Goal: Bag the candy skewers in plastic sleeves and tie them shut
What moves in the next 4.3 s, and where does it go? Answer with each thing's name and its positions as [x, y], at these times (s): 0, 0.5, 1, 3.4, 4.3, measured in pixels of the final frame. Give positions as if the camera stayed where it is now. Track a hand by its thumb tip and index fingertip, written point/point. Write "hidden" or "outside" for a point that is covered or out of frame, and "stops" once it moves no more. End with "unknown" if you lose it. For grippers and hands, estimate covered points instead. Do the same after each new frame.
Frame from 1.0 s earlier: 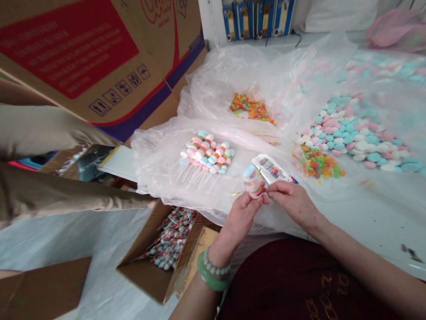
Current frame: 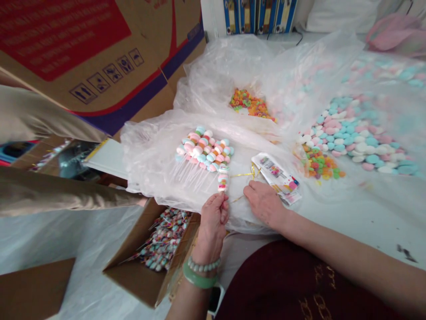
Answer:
candy skewer in printed sleeve: [223, 180] [223, 180] [224, 180] [213, 164] [215, 159]
left hand: [226, 192]/[226, 198] [227, 192]/[226, 199] [227, 191]/[227, 198] [214, 166]/[214, 164] [218, 166]/[218, 164]
right hand: [249, 194]/[246, 198] [249, 174]/[247, 178] [250, 168]/[250, 172] [252, 200]/[244, 188] [261, 187]/[251, 179]

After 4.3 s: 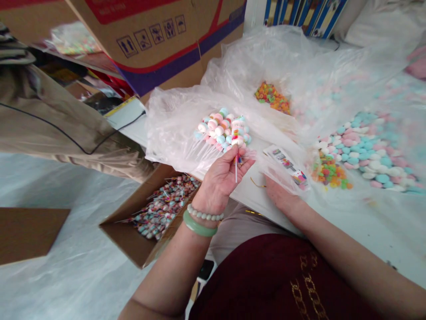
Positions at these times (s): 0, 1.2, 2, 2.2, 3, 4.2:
candy skewer in printed sleeve: [236, 140] [233, 185] [246, 148] [259, 148] [279, 164] [279, 164]
gold twist tie: hidden hidden [272, 160] [276, 160] [272, 178] [266, 172]
left hand: [236, 148]/[238, 145] [232, 198]/[231, 202] [248, 167]/[244, 171] [261, 162]/[259, 169] [280, 178]/[276, 182] [281, 175]/[271, 183]
right hand: [268, 180]/[259, 172] [291, 159]/[283, 163] [278, 164]/[275, 162] [284, 162]/[282, 163] [270, 183]/[273, 181] [276, 178]/[264, 173]

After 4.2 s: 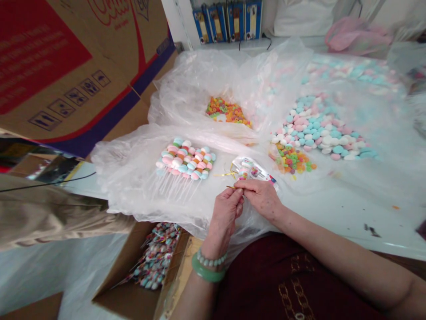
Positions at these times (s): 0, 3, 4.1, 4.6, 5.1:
candy skewer in printed sleeve: [242, 175] hidden [146, 279] hidden hidden
printed clear plastic sleeve: hidden hidden hidden [258, 175] [230, 198]
left hand: [244, 188]/[240, 196] [228, 182]/[236, 176] [140, 270]/[132, 269] [141, 233]/[138, 231] [231, 189]/[234, 192]
right hand: [244, 189]/[232, 188] [235, 166]/[238, 169] [247, 182]/[247, 188] [268, 168]/[264, 171] [231, 188]/[235, 196]

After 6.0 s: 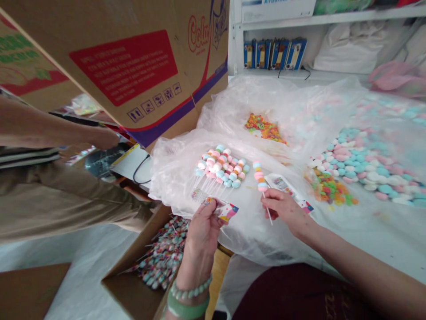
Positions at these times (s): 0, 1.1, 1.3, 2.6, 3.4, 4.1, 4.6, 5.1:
printed clear plastic sleeve: [218, 208] [248, 197] [253, 198] [252, 193] [257, 194] [253, 197] [252, 196] [256, 198]
pastel marshmallow candy skewer: [260, 178] [274, 211] [271, 211] [270, 211] [270, 210] [262, 204] [259, 201] [260, 201]
left hand: [216, 200]/[218, 201] [243, 188]/[243, 187] [251, 191]/[251, 193] [253, 191]/[257, 191] [261, 193]/[261, 191] [257, 195]/[260, 196] [251, 192]/[256, 192] [259, 194]/[261, 196]
right hand: [262, 201]/[267, 208] [302, 227]/[297, 233] [293, 226]/[291, 235] [290, 230]/[285, 232] [291, 226]/[282, 228] [282, 220]/[283, 227] [277, 220]/[279, 227] [277, 215]/[277, 222]

